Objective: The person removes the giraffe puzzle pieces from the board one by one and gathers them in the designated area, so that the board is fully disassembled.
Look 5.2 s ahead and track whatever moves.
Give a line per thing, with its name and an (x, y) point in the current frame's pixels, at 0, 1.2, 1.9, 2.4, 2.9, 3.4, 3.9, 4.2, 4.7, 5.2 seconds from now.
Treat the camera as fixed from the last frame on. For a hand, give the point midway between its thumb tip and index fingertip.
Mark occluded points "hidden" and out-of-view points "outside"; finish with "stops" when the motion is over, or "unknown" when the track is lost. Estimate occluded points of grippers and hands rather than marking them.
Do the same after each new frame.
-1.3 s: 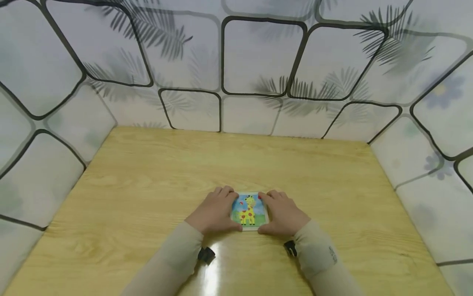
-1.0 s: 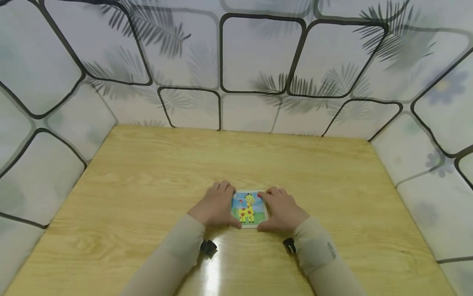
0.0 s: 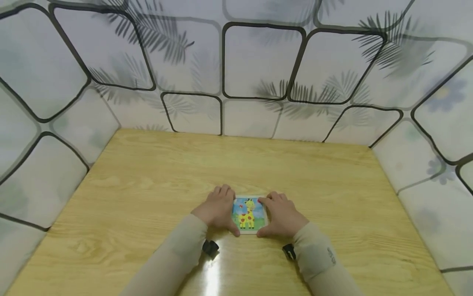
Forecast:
blue sky puzzle piece with cloud: (239, 205) (239, 205) (239, 205) (238, 205) (238, 203) (246, 200) (279, 208) stops
right hand: (257, 215) (253, 213) (235, 209) (234, 206) (234, 204) (249, 195) (279, 203) (271, 201) (242, 208) (243, 203)

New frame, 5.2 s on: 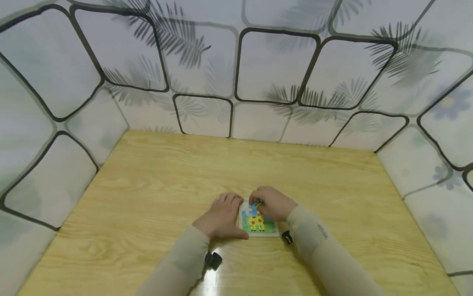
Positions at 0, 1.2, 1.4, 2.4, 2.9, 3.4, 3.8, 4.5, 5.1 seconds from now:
giraffe head puzzle piece: (258, 205) (308, 212) (307, 213) hidden hidden hidden hidden (309, 213) (309, 213)
blue puzzle piece with red sun: (268, 205) (268, 205) (268, 205) (268, 205) (268, 205) (268, 202) (272, 202) (323, 209) (326, 213)
right hand: (253, 205) (308, 209) (307, 210) (260, 208) (262, 210) (264, 204) (270, 200) (319, 202) (324, 207)

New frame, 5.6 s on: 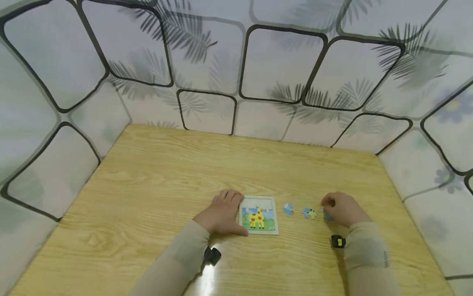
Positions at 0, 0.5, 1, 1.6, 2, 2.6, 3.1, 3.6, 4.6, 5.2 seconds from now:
blue-green puzzle piece with giraffe tail: (248, 215) (248, 215) (248, 215) (248, 214) (258, 210) (288, 224) stops
yellow giraffe body puzzle piece: (258, 215) (258, 215) (258, 215) (258, 215) (258, 215) (258, 215) (258, 215) (258, 215) (263, 212) (303, 218)
right hand: (321, 207) (260, 211) (248, 214) (249, 213) (260, 207) (289, 222) (286, 223) (256, 212) (266, 205) (302, 211)

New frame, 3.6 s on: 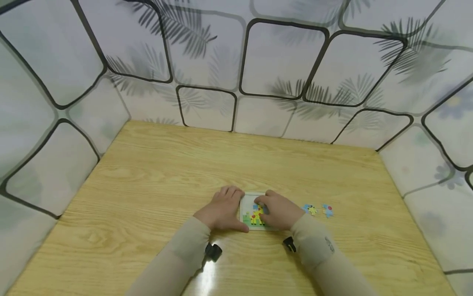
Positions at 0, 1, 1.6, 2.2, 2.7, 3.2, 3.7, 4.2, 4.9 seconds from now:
yellow giraffe body puzzle piece: (258, 210) (264, 208) (304, 214) (307, 224) stops
light blue puzzle piece with yellow tab: (269, 210) (269, 210) (269, 210) (269, 210) (269, 210) (269, 210) (269, 211) (272, 210) (317, 217)
right hand: (257, 209) (266, 202) (303, 208) (304, 218) (290, 212) (266, 213) (266, 213) (269, 209) (315, 214)

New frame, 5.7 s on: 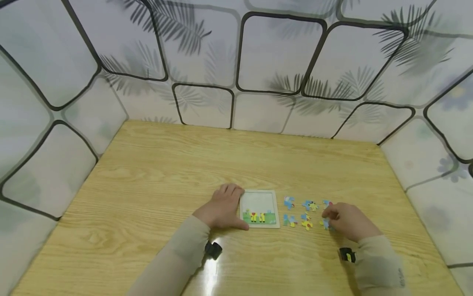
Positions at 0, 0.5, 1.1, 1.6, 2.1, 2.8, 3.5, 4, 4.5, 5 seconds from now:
green puzzle piece with giraffe hind leg: (248, 217) (248, 217) (249, 216) (259, 216) (289, 233) (290, 240) stops
green puzzle piece with yellow giraffe legs: (259, 218) (259, 218) (259, 218) (259, 218) (259, 218) (259, 218) (257, 218) (256, 219) (299, 221) (308, 237)
right hand: (324, 219) (255, 214) (248, 217) (260, 211) (288, 227) (274, 220) (258, 218) (258, 217) (297, 217) (306, 234)

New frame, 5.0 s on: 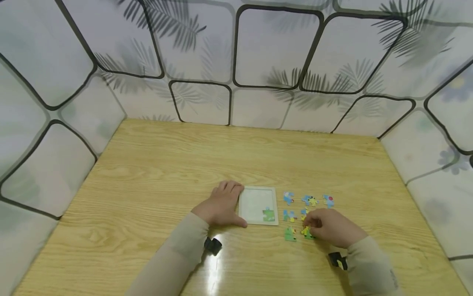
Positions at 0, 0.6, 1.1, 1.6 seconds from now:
green grass corner puzzle piece: (268, 215) (268, 215) (268, 214) (314, 222)
right hand: (306, 229) (272, 213) (268, 213) (310, 218)

